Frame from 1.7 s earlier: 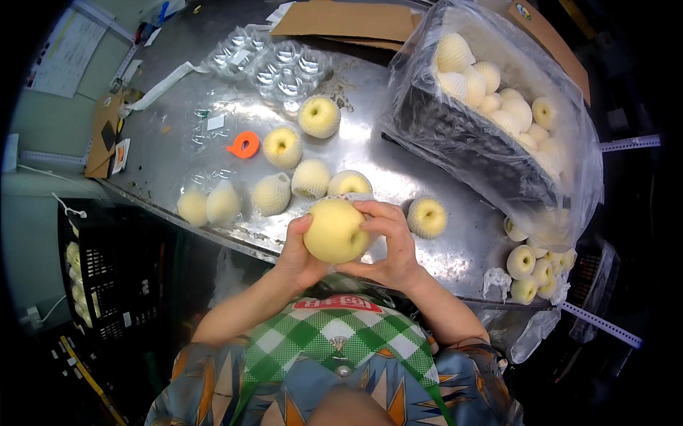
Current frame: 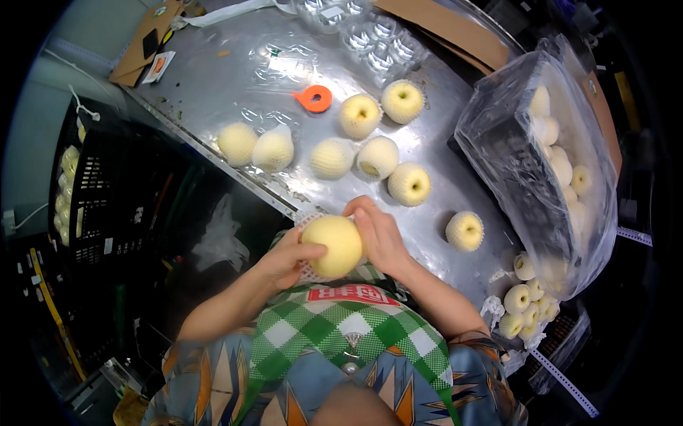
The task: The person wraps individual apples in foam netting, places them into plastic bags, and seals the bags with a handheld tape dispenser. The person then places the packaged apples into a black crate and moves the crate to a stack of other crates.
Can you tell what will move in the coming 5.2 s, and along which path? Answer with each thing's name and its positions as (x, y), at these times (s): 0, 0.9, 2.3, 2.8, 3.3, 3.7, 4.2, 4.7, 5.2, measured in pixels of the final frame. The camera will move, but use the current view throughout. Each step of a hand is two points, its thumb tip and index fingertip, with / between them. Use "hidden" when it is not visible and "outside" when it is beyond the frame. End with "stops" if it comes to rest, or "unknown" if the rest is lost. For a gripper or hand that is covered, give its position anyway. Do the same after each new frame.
yellow apple in foam net: (331, 246) (203, 166) (216, 178) (220, 124) (232, 128) (233, 102) (253, 116) (253, 123) (245, 114)
left hand: (324, 241)/(343, 222) (187, 153)/(234, 160) (177, 157)/(238, 158) (214, 148)/(219, 111) (214, 137)/(239, 104) (225, 122)/(241, 87) (238, 127)/(266, 111) (236, 133)/(270, 117) (258, 156)/(274, 128)
right hand: (355, 212)/(348, 207) (213, 159)/(214, 140) (237, 150)/(227, 161) (233, 164)/(235, 151) (215, 150)/(266, 122) (291, 172)/(318, 141) (319, 179)/(362, 170) (343, 133)/(370, 96) (347, 104)/(359, 90)

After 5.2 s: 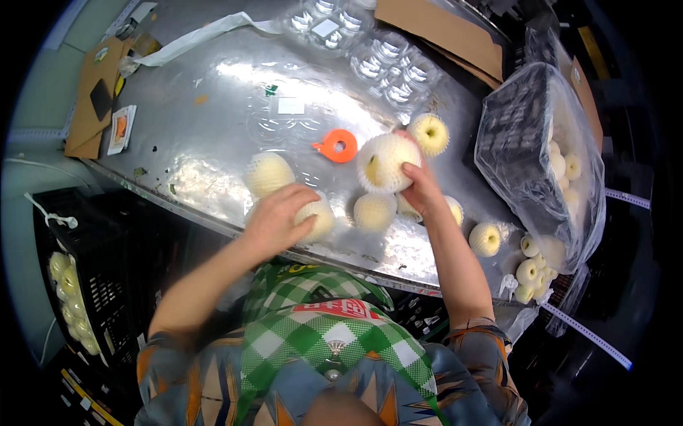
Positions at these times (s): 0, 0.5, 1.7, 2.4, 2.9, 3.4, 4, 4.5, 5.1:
yellow apple in foam net: (269, 176) (269, 176) (269, 176) (243, 150) (220, 155) (215, 162) (219, 163) (223, 164) (258, 163)
yellow apple in foam net: (387, 163) (316, 224) (312, 180) (271, 131) (260, 125) (231, 119) (214, 118) (216, 120) (226, 136)
yellow apple in foam net: (269, 220) (269, 220) (269, 220) (249, 194) (254, 198) (259, 177) (260, 152) (262, 156) (286, 129)
yellow apple in foam net: (316, 218) (316, 218) (316, 218) (286, 173) (284, 164) (270, 133) (255, 109) (259, 113) (254, 103)
clear plastic clamshell container: (290, 160) (290, 160) (291, 175) (266, 164) (255, 161) (245, 148) (237, 134) (240, 138) (256, 132)
orange and blue tape dispenser: (337, 146) (337, 146) (337, 146) (337, 146) (337, 146) (337, 146) (337, 148) (306, 178) (315, 196)
left hand: (307, 228)/(317, 195) (313, 249)/(299, 200) (232, 103)/(253, 115) (259, 166)/(251, 120) (272, 191)/(281, 137) (264, 159)/(251, 120) (260, 171)/(250, 127) (207, 139)/(187, 125) (285, 202)/(281, 188)
right hand: (399, 163)/(396, 134) (334, 206)/(318, 187) (342, 195)/(353, 171) (333, 186)/(319, 185) (286, 195)/(282, 198) (282, 162)/(286, 168) (336, 167)/(342, 150) (315, 185)/(304, 179) (322, 222)/(324, 202)

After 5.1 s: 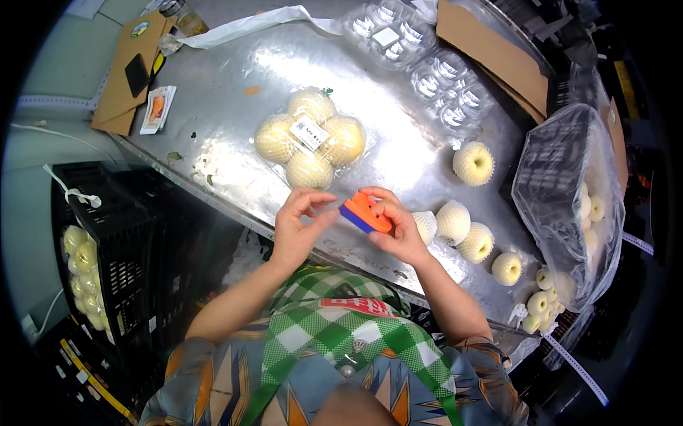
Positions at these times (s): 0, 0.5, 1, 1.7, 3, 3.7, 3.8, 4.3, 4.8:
clear plastic clamshell container: (309, 138) (309, 138) (309, 138) (315, 137) (283, 135) (302, 157) (302, 157) (310, 162) (332, 168)
orange and blue tape dispenser: (366, 213) (360, 223) (371, 202) (352, 190) (358, 161) (400, 157) (405, 162) (414, 168) (414, 168)
left hand: (336, 215)/(333, 200) (331, 217)/(337, 220) (332, 174)/(327, 173) (324, 162)/(328, 139) (310, 141)/(310, 141) (339, 175)/(337, 175) (342, 190)/(338, 190) (269, 196)/(249, 183) (305, 180)/(293, 169)
right hand: (368, 238)/(373, 219) (363, 252)/(365, 233) (369, 214)/(376, 211) (351, 199)/(357, 196) (362, 171)/(365, 165) (401, 163)/(411, 147) (407, 168)/(418, 151) (341, 134)/(345, 140) (370, 140)/(358, 139)

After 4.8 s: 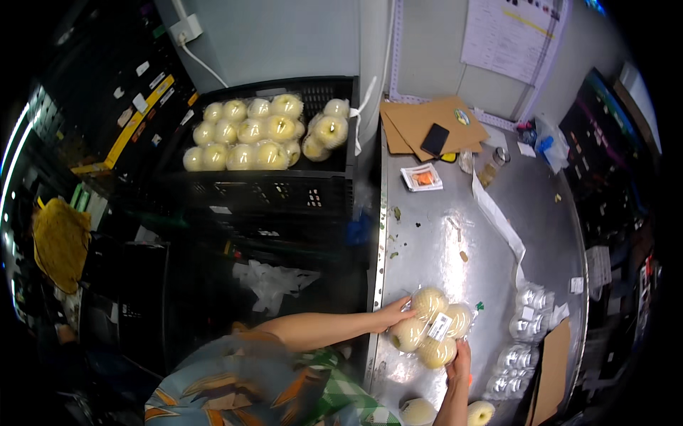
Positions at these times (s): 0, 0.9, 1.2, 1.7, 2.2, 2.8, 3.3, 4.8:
clear plastic clamshell container: (432, 326) (335, 116) (327, 132) (330, 176) (335, 180) (336, 187) (306, 226) (75, 242)
black plastic crate of packaged apples: (267, 144) (267, 144) (267, 144) (267, 144) (267, 150) (289, 161) (300, 171) (50, 295)
left hand: (418, 312)/(414, 298) (364, 119)/(364, 119) (364, 126)/(367, 127) (358, 119)/(361, 115) (217, 103)/(215, 96) (195, 130)/(193, 143) (221, 78)/(220, 91) unknown
right hand: (459, 340)/(455, 332) (369, 101)/(367, 105) (350, 117)/(352, 118) (337, 161)/(343, 159) (374, 147)/(381, 148) (374, 122)/(369, 139) (391, 173)/(370, 187) (29, 226)/(33, 239)

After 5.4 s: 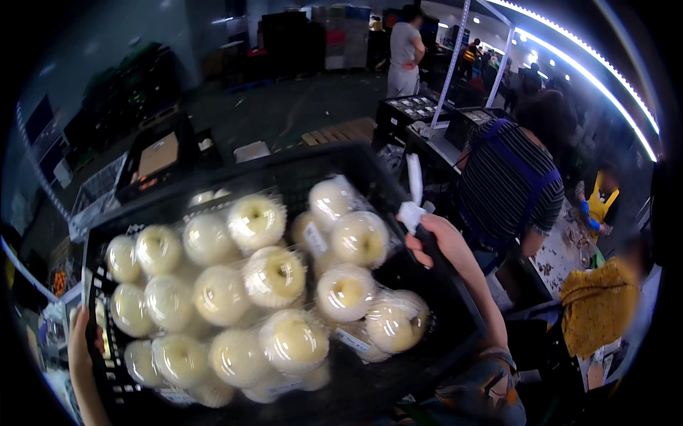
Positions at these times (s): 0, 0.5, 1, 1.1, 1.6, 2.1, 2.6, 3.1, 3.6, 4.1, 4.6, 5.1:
clear plastic clamshell container: (368, 312) (325, 237) (359, 148) (363, 132) (368, 121) (325, 105) (308, 86) (284, 73) (252, 73) (208, 89) (168, 118) (149, 157)
black plastic crate of packaged apples: (272, 293) (284, 195) (314, 120) (309, 113) (324, 127) (293, 111) (278, 94) (255, 82) (229, 82) (198, 101) (177, 123) (166, 151)
left hand: (76, 307)/(82, 307) (107, 263)/(111, 271) (186, 149)/(184, 162) (221, 123)/(217, 135) (279, 122)/(269, 135) (269, 105)/(258, 112) (256, 93)/(246, 100) (235, 88)/(226, 96) (210, 91)/(203, 99) (195, 110)/(193, 120) (203, 126)/(207, 128) (204, 134)/(207, 136)
right hand: (412, 219)/(393, 226) (341, 137)/(346, 151) (362, 101)/(357, 108) (371, 99)/(365, 105) (396, 109)/(395, 114) (362, 101)/(364, 105) (334, 83)/(334, 85) (294, 67)/(294, 68) (254, 65)/(255, 66) (198, 84)/(198, 86) (155, 125)/(154, 126) (138, 170)/(137, 173)

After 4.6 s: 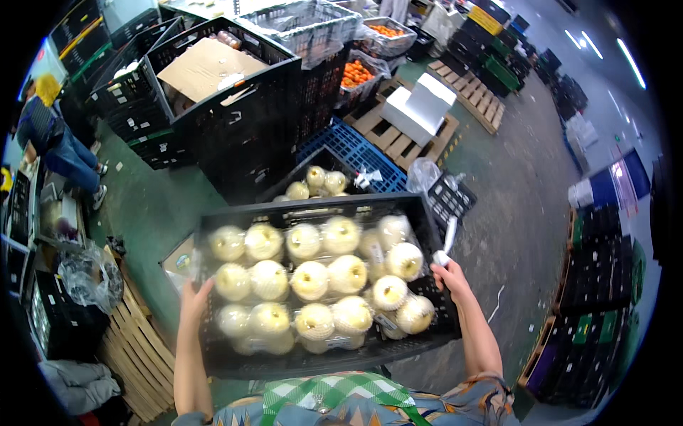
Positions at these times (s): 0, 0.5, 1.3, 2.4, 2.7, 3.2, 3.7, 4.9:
clear plastic clamshell container: (400, 306) (368, 194) (368, 189) (368, 189) (368, 189) hidden hidden hidden
black plastic crate of packaged apples: (320, 282) (311, 211) (301, 225) (295, 226) (295, 226) (295, 226) (295, 226) hidden
left hand: (210, 280)/(204, 281) (236, 288)/(236, 292) (254, 287)/(239, 291) outside outside (98, 348)/(100, 348) (72, 263)/(74, 265) (96, 99)/(98, 100)
right hand: (431, 267)/(434, 267) (370, 163)/(374, 165) (352, 218)/(346, 202) (351, 282)/(342, 277) (333, 310)/(343, 297) (231, 345)/(237, 342) (120, 205)/(126, 204) (131, 52)/(133, 50)

